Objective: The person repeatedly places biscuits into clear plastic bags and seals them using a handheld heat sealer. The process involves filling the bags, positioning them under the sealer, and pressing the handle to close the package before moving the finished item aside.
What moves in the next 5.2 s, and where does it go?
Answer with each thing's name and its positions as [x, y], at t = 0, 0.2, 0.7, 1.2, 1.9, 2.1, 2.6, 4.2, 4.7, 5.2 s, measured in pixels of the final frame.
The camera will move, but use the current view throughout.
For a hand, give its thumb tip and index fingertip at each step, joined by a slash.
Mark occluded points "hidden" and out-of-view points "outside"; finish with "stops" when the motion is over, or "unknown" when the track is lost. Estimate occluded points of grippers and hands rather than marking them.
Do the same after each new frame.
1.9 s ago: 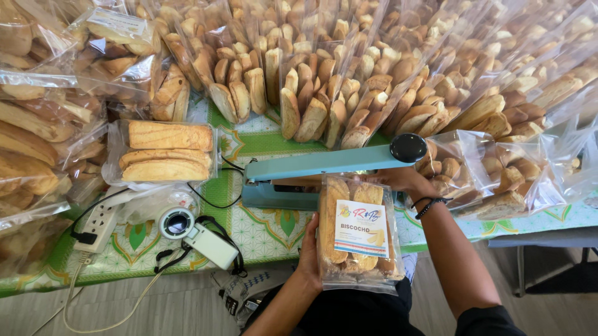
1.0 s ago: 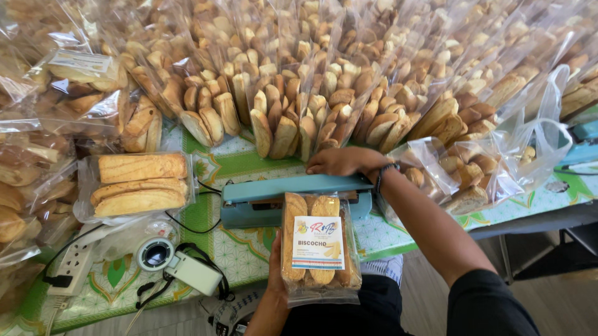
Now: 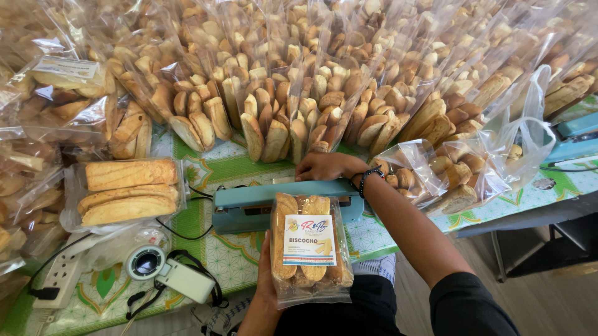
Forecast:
labeled clear bag of biscuits: [310, 243] [309, 244] [310, 244] [310, 245] [310, 249] [309, 249] [305, 278] [298, 254] [449, 227] [545, 209]
left hand: [265, 234]/[299, 228] [266, 234]/[297, 227] [265, 224]/[299, 228] [280, 214]/[303, 222] [278, 218]/[303, 224] [276, 218]/[304, 224] [290, 277]/[295, 224] [300, 258]/[280, 238] [261, 264]/[233, 233] [262, 260]/[242, 236]
right hand: [297, 181]/[299, 183] [296, 181]/[299, 184] [295, 182]/[298, 183] [296, 182]/[300, 185] [297, 184]/[299, 183] [296, 183]/[296, 181] [305, 197]/[302, 191] [336, 226]/[325, 236] unknown

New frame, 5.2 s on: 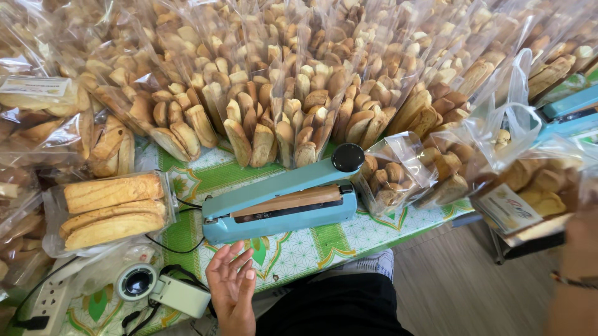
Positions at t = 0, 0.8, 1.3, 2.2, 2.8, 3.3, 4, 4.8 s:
labeled clear bag of biscuits: [530, 199] [499, 144] [441, 178] stops
labeled clear bag of biscuits: [312, 138] [312, 138] [312, 138] [273, 241] [277, 258] [275, 258] [273, 266] [274, 265]
left hand: [249, 270]/[227, 247] [252, 272]/[239, 254] [253, 273]/[245, 258] [227, 328]/[187, 210] [284, 304]/[213, 235] [269, 290]/[249, 274] [244, 266]/[249, 267] [241, 251]/[258, 245]
right hand: outside [535, 137]/[537, 139] [337, 119]/[328, 88] [279, 105]/[294, 115] [333, 312]/[355, 237] [298, 296]/[290, 203] [292, 287]/[300, 269] [286, 252]/[280, 247]

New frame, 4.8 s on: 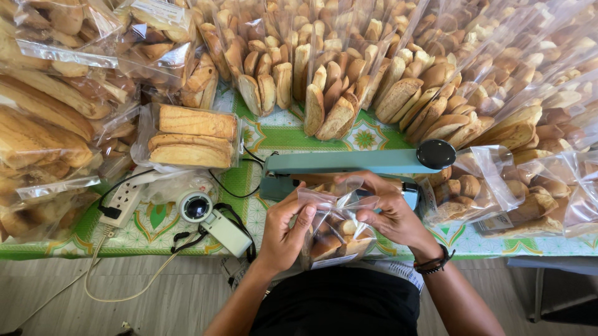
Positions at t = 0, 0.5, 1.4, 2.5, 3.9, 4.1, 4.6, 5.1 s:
labeled clear bag of biscuits: [336, 231] [335, 230] [340, 230] [342, 233] [372, 252] [367, 239] [368, 236] [349, 232]
left hand: [316, 205]/[330, 206] [314, 207]/[325, 207] [329, 215]/[332, 210] [323, 216]/[293, 210] [331, 228]/[368, 233] [327, 221]/[361, 222] [327, 217]/[359, 217] [311, 215]/[343, 215]
right hand: [357, 221]/[346, 216] [361, 223]/[340, 209] [358, 216]/[350, 211] [358, 220]/[381, 200] [387, 195]/[388, 182] [382, 187]/[380, 177] [405, 188]/[376, 182] [391, 143]/[396, 142]

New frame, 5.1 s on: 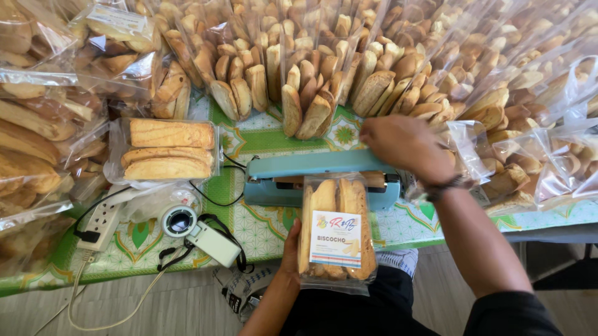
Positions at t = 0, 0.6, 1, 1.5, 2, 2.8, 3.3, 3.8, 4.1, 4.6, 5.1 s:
labeled clear bag of biscuits: [336, 231] [333, 227] [331, 227] [330, 228] [330, 228] [330, 227] [328, 228] [336, 254] [338, 255] [328, 229] [329, 231]
left hand: [296, 219]/[328, 216] [294, 215]/[326, 210] [293, 213]/[326, 210] [292, 213]/[325, 211] [293, 213]/[325, 211] [292, 212]/[326, 209] [291, 213]/[324, 210] [295, 239]/[325, 221] [304, 256]/[320, 210] [317, 226]/[316, 227] [303, 216]/[312, 212]
right hand: [367, 140]/[372, 138] [334, 161]/[335, 162] [338, 163]/[337, 164] [337, 164]/[336, 165] [330, 156]/[342, 168] [332, 159]/[336, 164] [333, 159]/[336, 163] [346, 160]/[345, 163] [351, 216]/[345, 208] [342, 234]/[335, 224] [357, 232]/[369, 229]

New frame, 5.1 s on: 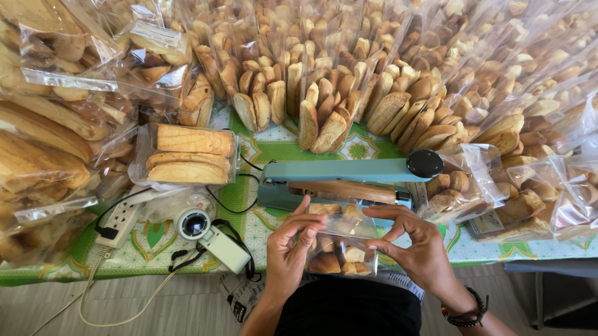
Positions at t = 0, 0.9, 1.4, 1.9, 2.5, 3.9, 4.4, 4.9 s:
labeled clear bag of biscuits: [342, 243] [347, 250] [348, 256] [474, 81] [391, 119] [379, 133] stops
labeled clear bag of biscuits: [324, 118] [324, 118] [324, 118] [324, 118] [330, 112] [341, 244] [348, 256] [341, 260]
left hand: [318, 225]/[327, 222] [346, 246]/[314, 198] [345, 248]/[317, 200] [294, 176]/[279, 143] [312, 76]/[309, 76] [306, 213]/[324, 200] [322, 215]/[331, 206] [322, 231]/[325, 238]
right hand: [369, 245]/[381, 242] [349, 240]/[358, 239] [349, 236]/[358, 230] [565, 32]/[577, 27] [410, 87]/[422, 83] [342, 285]/[379, 198] [383, 217]/[365, 193] [374, 204]/[366, 206]

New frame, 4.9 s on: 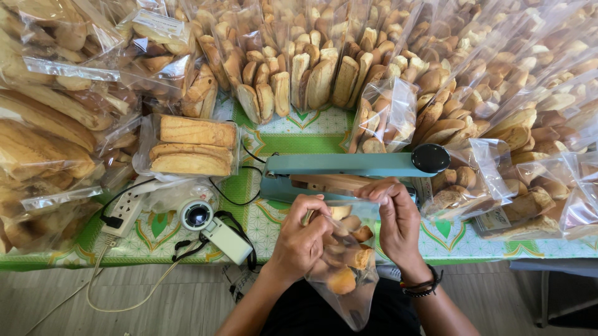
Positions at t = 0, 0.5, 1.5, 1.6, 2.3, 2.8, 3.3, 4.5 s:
labeled clear bag of biscuits: [341, 252] [348, 253] [355, 270] [351, 262] [343, 235] [342, 237] [342, 238] [363, 286]
left hand: [323, 222]/[325, 229] [350, 270]/[325, 247] [323, 264]/[343, 256] [317, 248]/[341, 242] [334, 236]/[335, 216] [327, 217]/[334, 217] [331, 220]/[335, 216] [314, 249]/[320, 209]
right hand: [377, 196]/[369, 197] [366, 218]/[363, 221] [392, 274]/[373, 247] [387, 261]/[371, 234] [369, 219]/[358, 216] [360, 226]/[352, 215] [360, 224]/[386, 208] [377, 252]/[366, 240]

